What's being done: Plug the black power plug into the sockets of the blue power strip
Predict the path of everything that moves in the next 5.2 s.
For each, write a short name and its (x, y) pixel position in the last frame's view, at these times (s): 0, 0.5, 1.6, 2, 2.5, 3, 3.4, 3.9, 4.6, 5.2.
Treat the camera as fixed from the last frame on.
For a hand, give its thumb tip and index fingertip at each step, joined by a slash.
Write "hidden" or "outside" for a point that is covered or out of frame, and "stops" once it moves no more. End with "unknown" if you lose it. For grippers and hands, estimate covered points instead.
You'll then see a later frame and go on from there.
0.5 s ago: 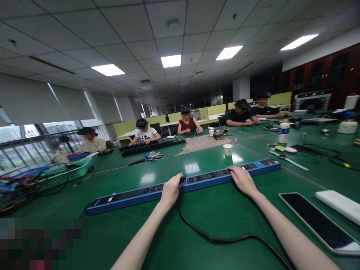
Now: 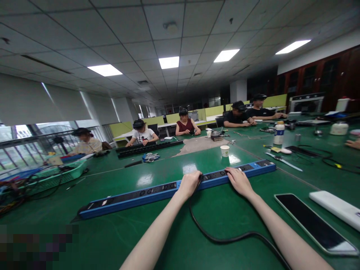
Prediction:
black power plug with cord: (200, 178) (201, 180) (201, 174) (218, 165) (214, 170) (212, 171) (213, 172) (219, 160) (246, 158) (230, 167)
left hand: (198, 178)/(202, 176) (199, 180)/(205, 177) (190, 185)/(191, 178) stops
right hand: (230, 174)/(225, 170) (230, 174)/(225, 170) (204, 174)/(198, 173) (214, 165)/(221, 168) (209, 166)/(213, 164) (210, 170)/(214, 169) (211, 170)/(215, 174) (214, 159)/(217, 160) (240, 153)/(244, 156) (229, 169)/(228, 166)

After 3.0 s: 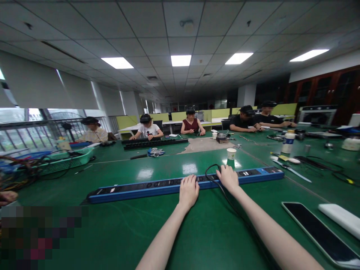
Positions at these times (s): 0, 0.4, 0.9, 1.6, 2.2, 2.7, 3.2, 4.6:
black power plug with cord: (220, 172) (221, 172) (228, 162) (255, 162) (239, 170) (238, 172) (236, 173) (260, 169)
right hand: (218, 170)/(223, 170) (220, 170)/(222, 175) (224, 160)/(226, 161) (250, 157)/(253, 161) (238, 171)/(236, 169) (239, 172)/(238, 169) (236, 173)/(236, 171) (263, 171)/(258, 167)

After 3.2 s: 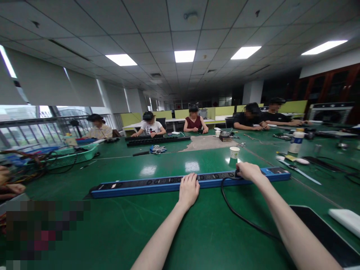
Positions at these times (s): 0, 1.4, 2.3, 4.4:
black power plug with cord: (238, 173) (265, 170) hidden (269, 169)
right hand: (239, 173)/(239, 171) (268, 172)/(263, 167) unknown

